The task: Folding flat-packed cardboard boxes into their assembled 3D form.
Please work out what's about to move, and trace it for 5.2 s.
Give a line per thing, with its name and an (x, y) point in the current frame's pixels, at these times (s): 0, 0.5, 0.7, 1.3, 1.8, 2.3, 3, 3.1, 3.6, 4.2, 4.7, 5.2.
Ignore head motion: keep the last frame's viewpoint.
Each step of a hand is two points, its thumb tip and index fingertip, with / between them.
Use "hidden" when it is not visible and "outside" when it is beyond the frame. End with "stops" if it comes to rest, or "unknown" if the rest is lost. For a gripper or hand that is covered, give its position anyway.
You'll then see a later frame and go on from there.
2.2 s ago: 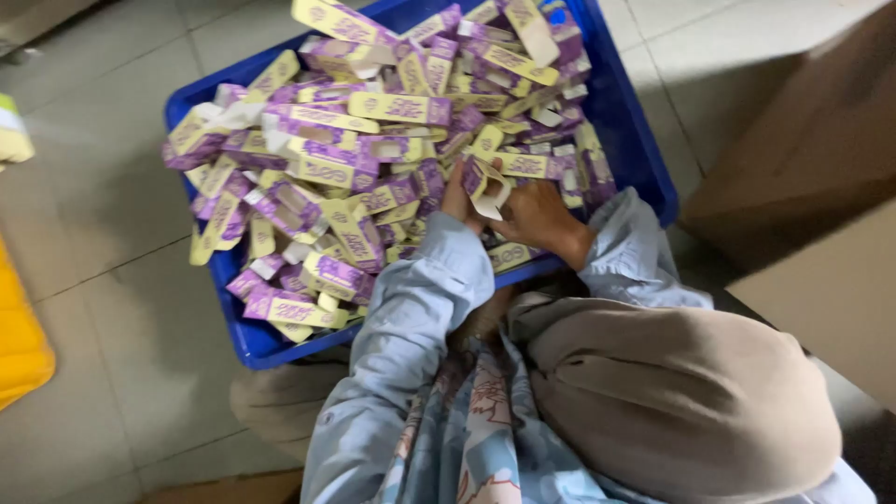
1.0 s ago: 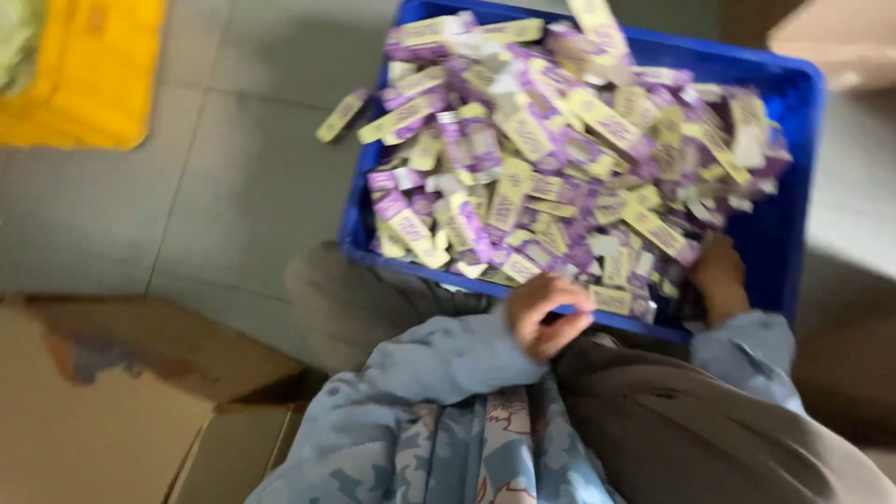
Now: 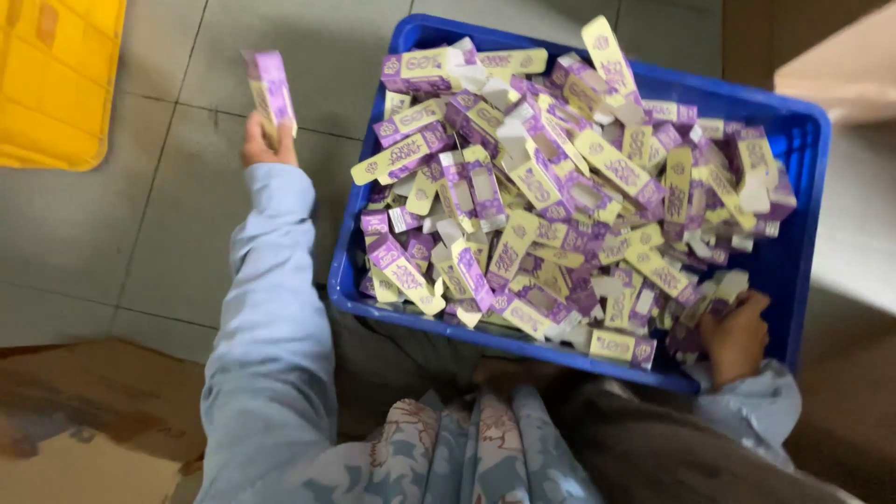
purple and yellow carton: (272, 92) (608, 128) (655, 140) stops
bunch of flat purple and yellow cartons: (711, 305) (782, 326) (869, 332) (747, 298) (743, 287) (797, 282) stops
purple and yellow carton: hidden hidden hidden (702, 248) (680, 241) (680, 238) (675, 262) (677, 266) (696, 275) (702, 276) (699, 285) (699, 284)
left hand: (285, 129)/(273, 114) (572, 145)/(577, 113) (674, 174)/(680, 110) (655, 257)/(643, 250) (664, 262)/(658, 265) (673, 277)/(651, 274) (685, 281)/(667, 244) (683, 279)/(673, 243) (700, 287)/(698, 243) (691, 288)/(698, 256) (700, 297)/(718, 272) (690, 300)/(708, 283)
right hand: (711, 316)/(746, 300) (724, 305)/(762, 291) (762, 300)/(818, 285) (702, 248)/(702, 246) (689, 260)/(672, 264) (680, 249)/(679, 251) (664, 272)/(695, 240) (660, 275)/(693, 244) (674, 289)/(733, 242) (706, 284)/(722, 268) (704, 285)/(703, 291) (697, 295)/(700, 289)

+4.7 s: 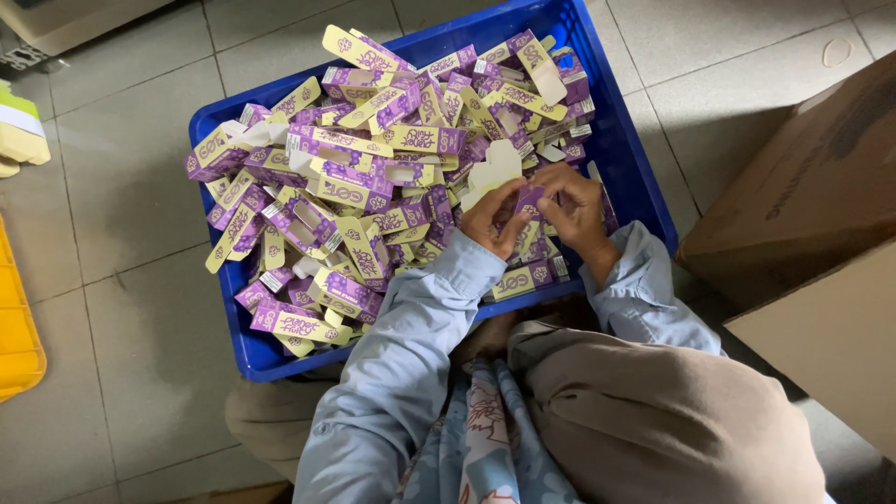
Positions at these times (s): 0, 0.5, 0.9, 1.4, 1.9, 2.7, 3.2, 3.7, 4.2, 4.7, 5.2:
purple and yellow carton: (526, 200) (521, 200) (518, 200) (519, 205) (519, 211) (520, 211) (526, 211) (489, 183) (491, 203) (509, 220) (511, 218)
left hand: (531, 210)/(527, 182) (521, 218)/(523, 196) (521, 222)/(526, 210) (515, 225)/(520, 205) (512, 233)/(516, 203) (512, 228)/(518, 203) (515, 232)/(519, 206) (492, 200)/(476, 172) (467, 180)/(489, 185) (496, 181)/(503, 184) (496, 187)/(498, 183)
right hand: (533, 197)/(540, 202) (527, 210)/(529, 203) (528, 211)/(535, 208) (526, 215)/(525, 200) (531, 215)/(533, 216) (528, 216)/(531, 213) (528, 218)/(550, 186) (593, 169)/(604, 131) (533, 203)/(526, 181) (511, 215)/(514, 206) (518, 188)/(499, 177)

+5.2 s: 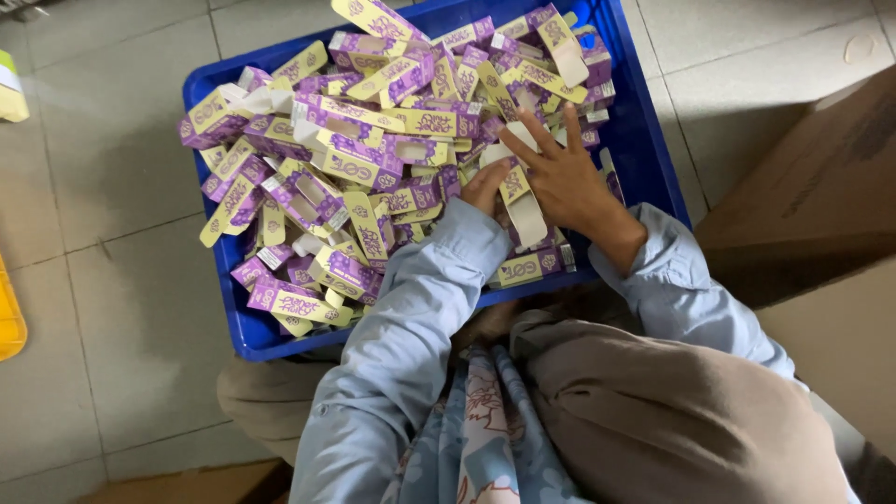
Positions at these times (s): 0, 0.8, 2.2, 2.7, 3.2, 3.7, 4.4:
purple and yellow carton: (519, 197) hidden (530, 86) stops
purple and yellow carton: hidden hidden (512, 184) (521, 186) (508, 159) (525, 164) (545, 155)
left hand: (505, 164)/(506, 159) (486, 159)/(501, 143) (479, 150)/(489, 146) (477, 153)/(487, 147) (540, 190)/(536, 176) (549, 192)/(536, 198) (538, 190)/(525, 158)
right hand: (529, 166)/(510, 153) (603, 176)/(602, 181) (506, 199)/(508, 163) (522, 180)/(521, 179) (528, 168)/(512, 152) (524, 171)/(531, 181) (561, 158)/(595, 98)

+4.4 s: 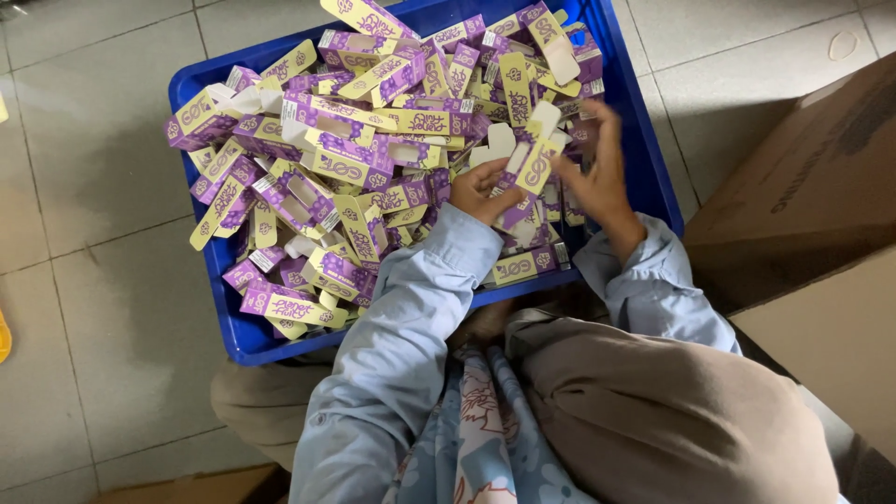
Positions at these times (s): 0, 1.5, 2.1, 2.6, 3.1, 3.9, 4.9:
purple and yellow carton: (531, 158) (534, 188) (539, 194) (534, 181) (527, 195) (531, 198) (534, 198)
left hand: (525, 194)/(511, 162) (534, 190)/(529, 150) (538, 194)/(535, 158) (535, 195)/(539, 173) (532, 215)/(537, 204) (524, 219)/(522, 185) (522, 214)/(534, 185)
right hand: (547, 162)/(580, 103) (539, 188)/(550, 143) (538, 192)/(553, 160) (539, 186)/(542, 171) (534, 207)/(533, 201) (531, 207)/(532, 195) (535, 199)/(545, 190)

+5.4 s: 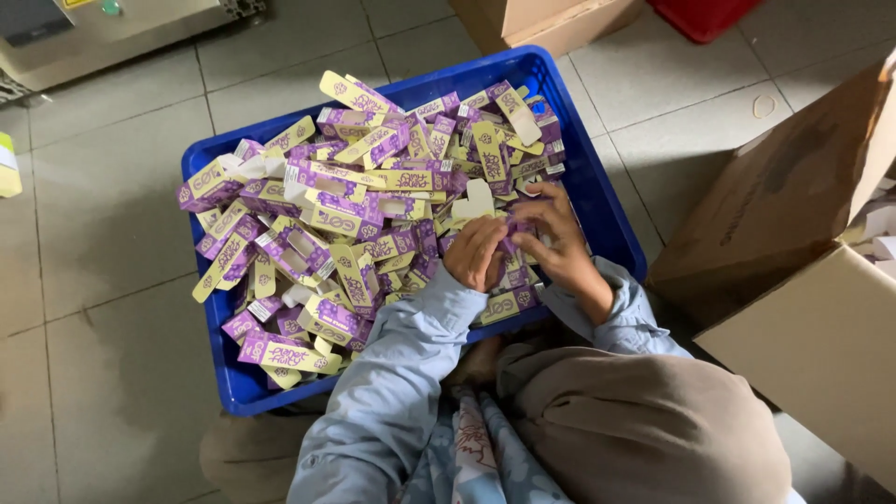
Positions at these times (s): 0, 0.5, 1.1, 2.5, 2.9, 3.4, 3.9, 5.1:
purple and yellow carton: (515, 232) (508, 229) (496, 230) (486, 232) (500, 235) (500, 238) (508, 228) (502, 228)
left hand: (502, 252)/(508, 222) (506, 243)/(496, 215) (510, 238)/(493, 205) (473, 200)/(479, 201) (475, 210)/(489, 213) (477, 209)/(502, 217) (476, 210)/(497, 218) (477, 209)/(496, 206)
right hand: (510, 238)/(513, 219) (497, 240)/(508, 217) (493, 233)/(495, 217) (510, 264)/(503, 225) (520, 243)/(520, 217) (514, 223)/(507, 212) (504, 233)/(513, 225) (499, 216)/(510, 211)

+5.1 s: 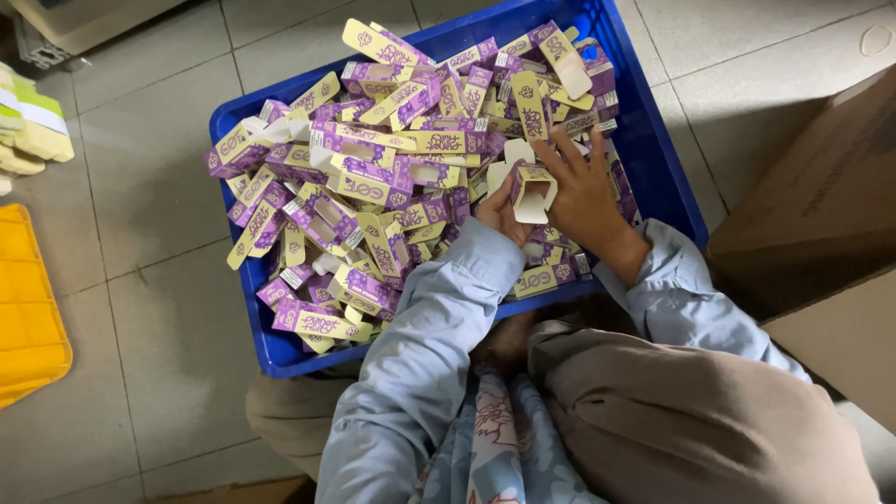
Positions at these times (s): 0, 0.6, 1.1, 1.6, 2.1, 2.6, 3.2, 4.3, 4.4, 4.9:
purple and yellow carton: (532, 192) (538, 201) (530, 196) (542, 195) (602, 164) (564, 189) (551, 198) (559, 192) stops
left hand: (506, 169)/(528, 165) (510, 174)/(525, 161) (507, 173)/(523, 161) (514, 174)/(529, 157) (544, 201)/(539, 172) (555, 206)/(546, 192) (547, 213)/(533, 185) (543, 211)/(536, 197) (547, 212)/(536, 198) (547, 218)/(540, 204)
right hand: (527, 180)/(541, 173) (529, 197)/(528, 163) (544, 185)/(551, 181) (539, 186)/(532, 175) (579, 187)/(578, 161) (587, 170)/(538, 176) (574, 168)/(532, 196) (565, 202)/(564, 222) (566, 198)/(542, 213) (571, 195)/(538, 208)

